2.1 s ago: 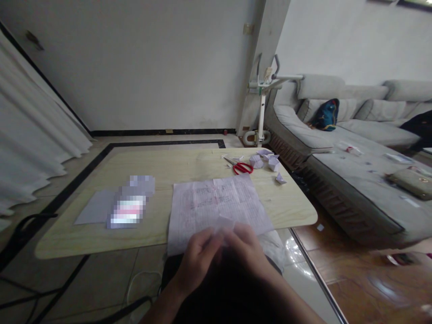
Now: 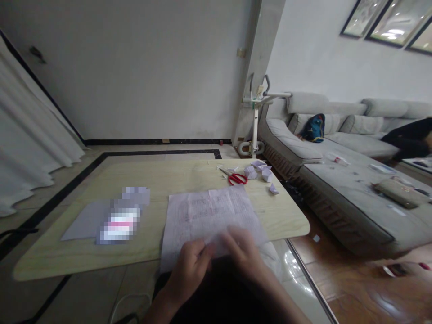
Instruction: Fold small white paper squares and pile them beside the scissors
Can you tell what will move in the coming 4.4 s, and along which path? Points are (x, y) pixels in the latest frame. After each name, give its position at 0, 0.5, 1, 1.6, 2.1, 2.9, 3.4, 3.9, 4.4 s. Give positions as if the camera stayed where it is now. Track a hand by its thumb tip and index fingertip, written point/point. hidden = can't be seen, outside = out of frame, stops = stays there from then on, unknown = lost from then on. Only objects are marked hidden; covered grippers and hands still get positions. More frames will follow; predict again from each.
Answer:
small white paper square: (216, 245) (213, 242) (199, 230) (208, 227) (198, 218) (195, 227) (203, 233) (205, 236) (205, 237)
red-handled scissors: (234, 177) (234, 177) (229, 177) (236, 171) (241, 167) (239, 244) (231, 258) stops
left hand: (215, 244)/(211, 266) (215, 233)/(216, 250) (197, 217)/(202, 227) (212, 223)/(214, 229) (200, 215)/(204, 216) (203, 223)/(202, 226) (204, 228)/(203, 230) (207, 233)/(205, 234) (209, 232)/(207, 233)
right hand: (223, 232)/(231, 251) (217, 227)/(228, 245) (226, 186)/(232, 194) unknown

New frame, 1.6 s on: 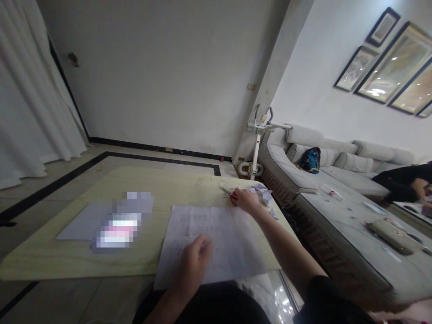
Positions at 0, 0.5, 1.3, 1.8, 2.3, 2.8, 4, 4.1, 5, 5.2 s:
small white paper square: (208, 245) (200, 234) (199, 243) (206, 250) (207, 254) stops
red-handled scissors: (241, 191) (247, 188) (244, 266) (237, 280) (236, 282) (236, 282) (232, 287) stops
left hand: (213, 241)/(214, 249) (204, 231)/(206, 233) (207, 240)/(205, 242) (208, 245)/(207, 247) (210, 251)/(208, 251) (212, 250)/(210, 251) (212, 253)/(211, 268) (213, 254)/(211, 269) (210, 250)/(210, 268) (212, 250)/(210, 271)

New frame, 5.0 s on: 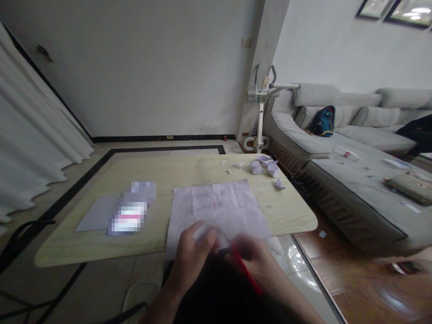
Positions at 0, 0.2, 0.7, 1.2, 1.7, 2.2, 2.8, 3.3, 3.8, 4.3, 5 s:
small white paper square: (209, 232) (209, 232) (208, 230) (208, 228) (209, 224) (204, 222) (199, 219) (204, 218) (201, 220) (200, 220) (220, 232)
red-handled scissors: (237, 256) (237, 255) (236, 253) (236, 253) (237, 248) (249, 193) (242, 177) stops
left hand: (214, 226)/(215, 242) (215, 226)/(216, 244) (215, 226)/(214, 237) (215, 224)/(215, 238) (215, 220)/(215, 229) (211, 216)/(212, 226) (204, 216)/(202, 217) (207, 217)/(207, 220) (207, 218)/(206, 218) (207, 217)/(205, 217) (215, 223)/(216, 231)
right hand: (226, 256)/(231, 260) (227, 256)/(232, 261) (227, 256)/(233, 261) (228, 257)/(234, 265) (229, 251)/(234, 260) (244, 196)/(249, 203) (243, 177)/(244, 173) (219, 210)/(217, 211) (224, 185)/(222, 188) (228, 171)/(225, 171) (227, 224)/(232, 236)

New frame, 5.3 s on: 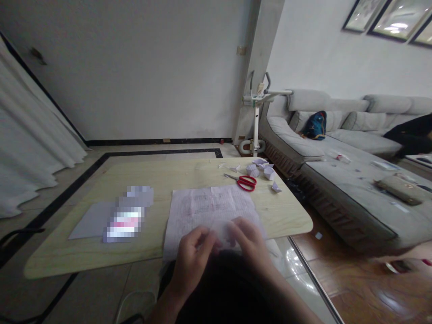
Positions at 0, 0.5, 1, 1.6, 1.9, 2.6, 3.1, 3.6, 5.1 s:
small white paper square: (221, 235) (220, 241) (222, 246) (226, 240) (229, 239) (220, 238) (222, 238) (222, 239) (220, 236)
left hand: (215, 231)/(216, 247) (216, 233)/(214, 252) (218, 237)/(220, 249) (222, 238)/(223, 250) (227, 242)/(225, 257) (213, 232)/(216, 235) (213, 236)/(217, 242) (212, 238)/(217, 242) (215, 235)/(220, 230)
right hand: (228, 224)/(231, 239) (224, 233)/(226, 248) (225, 237)/(227, 246) (230, 228)/(234, 240) (232, 226)/(233, 237) (226, 236)/(227, 232) (229, 236)/(227, 233) (231, 236)/(227, 233) (231, 247)/(217, 238)

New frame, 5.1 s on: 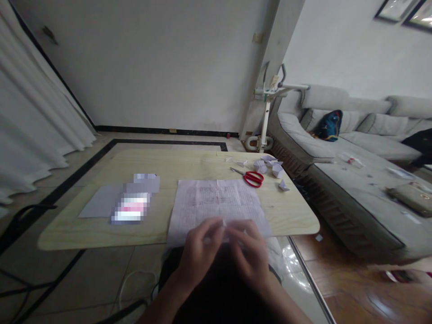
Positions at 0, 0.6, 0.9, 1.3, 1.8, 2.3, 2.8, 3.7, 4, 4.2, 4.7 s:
left hand: (221, 227)/(225, 223) (224, 232)/(227, 220) (226, 236)/(229, 225) (229, 236)/(232, 224) (229, 234)/(231, 231) (227, 232)/(228, 232) (228, 233)/(230, 238) (229, 234)/(231, 238) (229, 234)/(231, 239) (229, 233)/(230, 240) (226, 232)/(228, 244)
right hand: (236, 240)/(222, 230) (234, 229)/(230, 222) (230, 227)/(228, 235) (229, 227)/(227, 232) (232, 228)/(231, 232) (233, 227)/(232, 230) (232, 229)/(231, 234) (234, 228)/(236, 237) (234, 228)/(237, 238) (231, 229)/(234, 237) (233, 228)/(237, 238)

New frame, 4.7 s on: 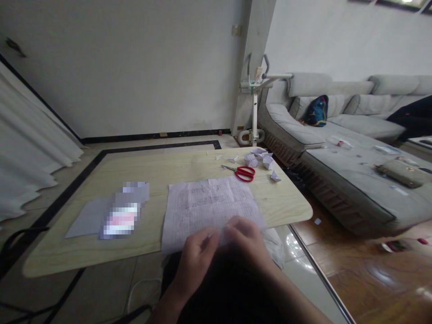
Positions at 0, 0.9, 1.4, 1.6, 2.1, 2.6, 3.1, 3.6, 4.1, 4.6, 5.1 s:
small white paper square: (221, 235) (221, 235) (222, 237) (222, 236) (220, 240) (220, 240) (220, 237) (217, 235) (216, 238) stops
left hand: (219, 231)/(223, 243) (218, 230)/(219, 241) (218, 232)/(219, 244) (216, 232)/(218, 242) (217, 234)/(218, 242) (214, 231)/(216, 239) (213, 228)/(215, 236) (210, 226)/(211, 233) (211, 229)/(211, 239) (204, 228)/(207, 237) (205, 225)/(207, 237)
right hand: (225, 227)/(230, 236) (227, 225)/(233, 236) (226, 227)/(235, 239) (224, 227)/(231, 239) (224, 236)/(234, 246) (219, 237)/(224, 247) (220, 237)/(225, 247) (218, 236)/(224, 247) (221, 241)/(227, 254) (220, 239)/(232, 252) (221, 239)/(231, 251)

